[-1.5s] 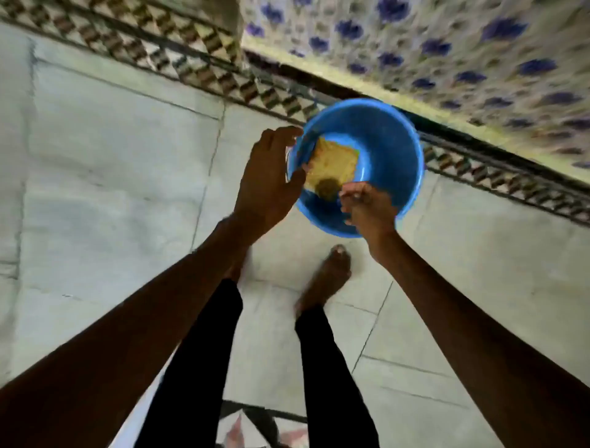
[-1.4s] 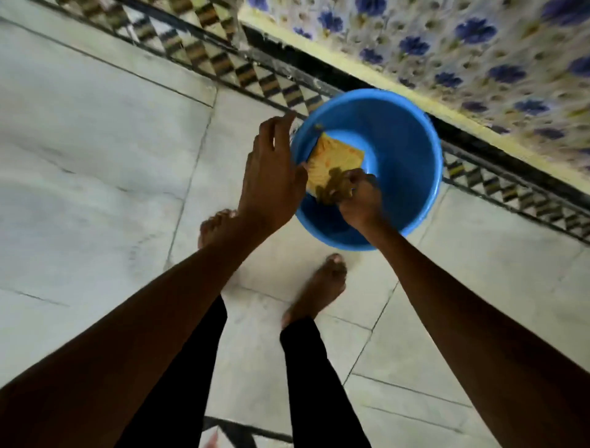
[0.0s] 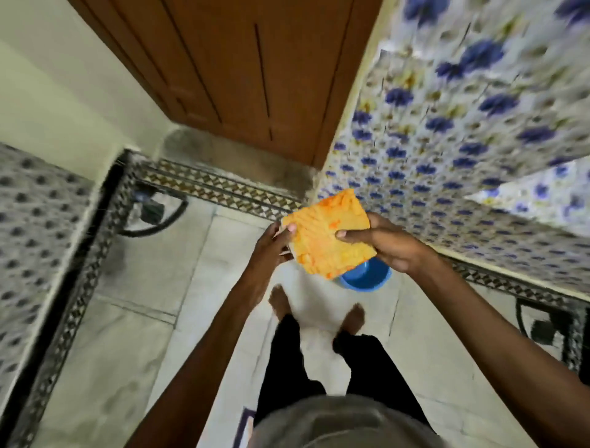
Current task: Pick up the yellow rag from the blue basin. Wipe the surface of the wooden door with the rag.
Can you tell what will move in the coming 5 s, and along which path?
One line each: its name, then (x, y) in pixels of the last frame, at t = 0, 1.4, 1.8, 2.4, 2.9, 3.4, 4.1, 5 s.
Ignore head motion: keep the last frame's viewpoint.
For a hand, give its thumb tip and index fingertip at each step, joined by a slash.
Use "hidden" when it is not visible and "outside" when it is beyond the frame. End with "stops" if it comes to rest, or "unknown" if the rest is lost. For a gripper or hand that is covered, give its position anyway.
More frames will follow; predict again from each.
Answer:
yellow rag: (327, 234) outside outside outside outside outside outside outside
left hand: (296, 227)/(298, 224) outside outside outside outside outside outside outside
right hand: (339, 236)/(330, 222) outside outside outside outside outside outside outside

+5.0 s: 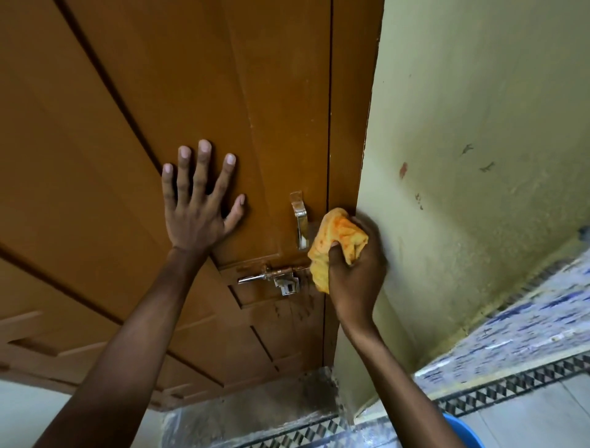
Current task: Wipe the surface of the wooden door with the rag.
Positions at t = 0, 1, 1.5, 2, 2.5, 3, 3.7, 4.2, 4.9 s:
yellow rag: (335, 246) (320, 238) (311, 238) (327, 232) (306, 219) (307, 206) (306, 284) (288, 265) (327, 311)
right hand: (332, 240)/(349, 217) (322, 228)/(309, 224) (307, 248)/(309, 219) (338, 231)/(338, 209) (296, 252)/(288, 229) (302, 237)/(286, 211) (295, 302)/(285, 282) (309, 254)/(294, 255) (337, 294)/(332, 291)

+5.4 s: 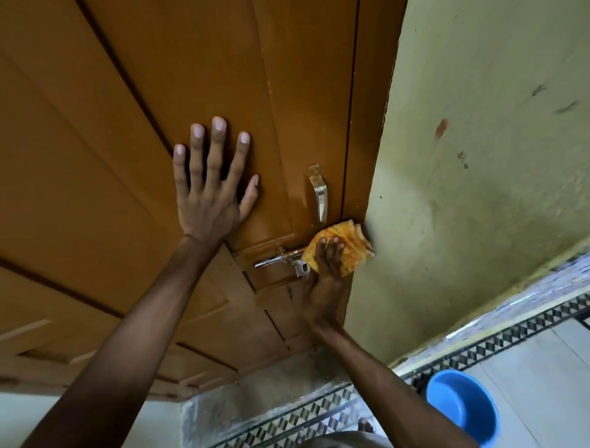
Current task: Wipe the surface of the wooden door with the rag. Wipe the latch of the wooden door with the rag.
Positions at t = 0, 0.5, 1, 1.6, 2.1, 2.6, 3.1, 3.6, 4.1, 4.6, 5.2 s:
yellow rag: (338, 248) (317, 254) (316, 252) (310, 264) (280, 275) (286, 280) (287, 284) (336, 267) (291, 254) (268, 268) (272, 266)
left hand: (251, 171)/(235, 131) (249, 169)/(232, 129) (250, 174)/(236, 134) (250, 175)/(236, 134) (250, 175)/(237, 136) (251, 174)/(236, 136) (250, 173)/(236, 134) (243, 197)/(238, 167) (230, 260)/(251, 270) (205, 219)/(200, 190) (213, 218)/(201, 187)
right hand: (311, 258)/(325, 239) (285, 288)/(295, 261) (300, 274)/(296, 252) (302, 284)/(297, 259) (301, 262)/(291, 258) (297, 265)/(296, 261) (304, 276)/(297, 270) (332, 256)/(341, 244) (281, 276)/(276, 253) (257, 294)/(244, 275) (257, 291)/(252, 264)

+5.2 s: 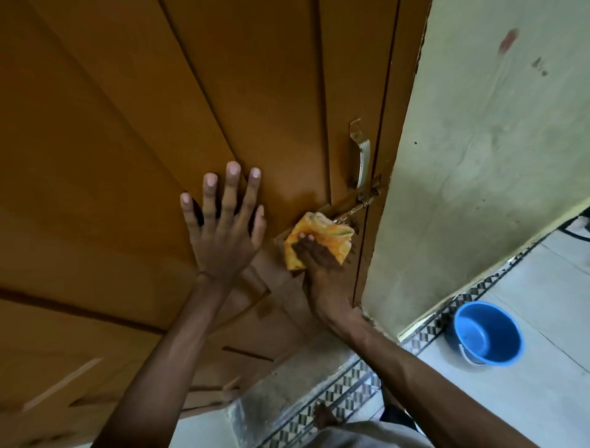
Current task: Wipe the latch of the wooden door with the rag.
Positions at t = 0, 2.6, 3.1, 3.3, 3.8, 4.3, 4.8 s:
yellow rag: (319, 240) hidden hidden hidden (310, 281) (359, 214) (352, 216)
left hand: (257, 203)/(246, 169) (258, 203)/(248, 170) (258, 204)/(248, 170) (258, 203)/(248, 171) (255, 202)/(245, 170) (313, 244)/(308, 240) (302, 244)/(307, 241)

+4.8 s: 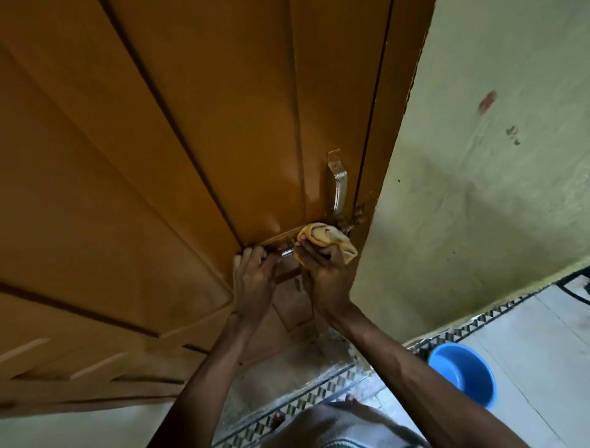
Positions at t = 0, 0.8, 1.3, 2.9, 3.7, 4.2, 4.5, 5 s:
yellow rag: (325, 241) (326, 253) (322, 290) (279, 310) (337, 268) (328, 263) (333, 269) (341, 279)
metal door latch bolt with hasp: (297, 248) (297, 248) (297, 248) (297, 248) (308, 250) (307, 250) (311, 252) (318, 256)
left hand: (271, 260)/(276, 258) (273, 279)/(271, 258) (273, 286)/(271, 261) (273, 265)/(277, 257) (300, 269)/(308, 262) (284, 265)/(308, 270) unknown
right hand: (305, 263)/(299, 246) (307, 277)/(299, 257) (321, 277)/(320, 267) (280, 287)/(274, 279) (347, 250)/(347, 238) (315, 268)/(324, 252) unknown

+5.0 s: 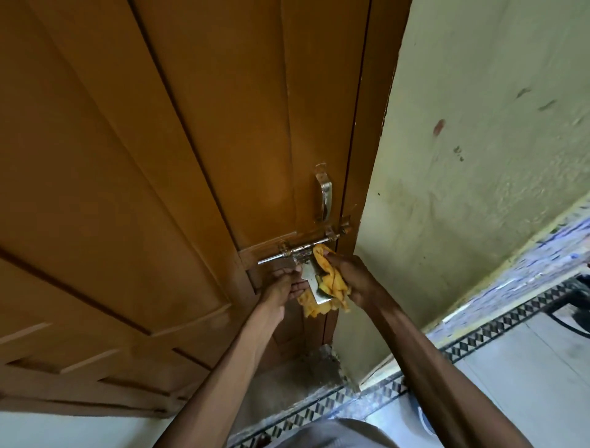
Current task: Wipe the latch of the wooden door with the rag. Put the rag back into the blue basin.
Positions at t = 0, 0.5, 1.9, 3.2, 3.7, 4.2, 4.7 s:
yellow rag: (326, 283) (319, 278) (331, 304) (322, 256) (339, 254) (340, 308) (387, 391)
left hand: (301, 272)/(301, 273) (273, 271)/(279, 260) (269, 266)/(273, 258) (272, 261)/(273, 255) (274, 258)/(275, 255) (288, 272)/(295, 277) (364, 366)/(355, 358)
right hand: (323, 253)/(316, 260) (314, 250)/(305, 263) (321, 291)/(318, 289) (310, 271)/(306, 244) (322, 255)/(324, 239) (365, 278)/(346, 273) (424, 344)/(394, 354)

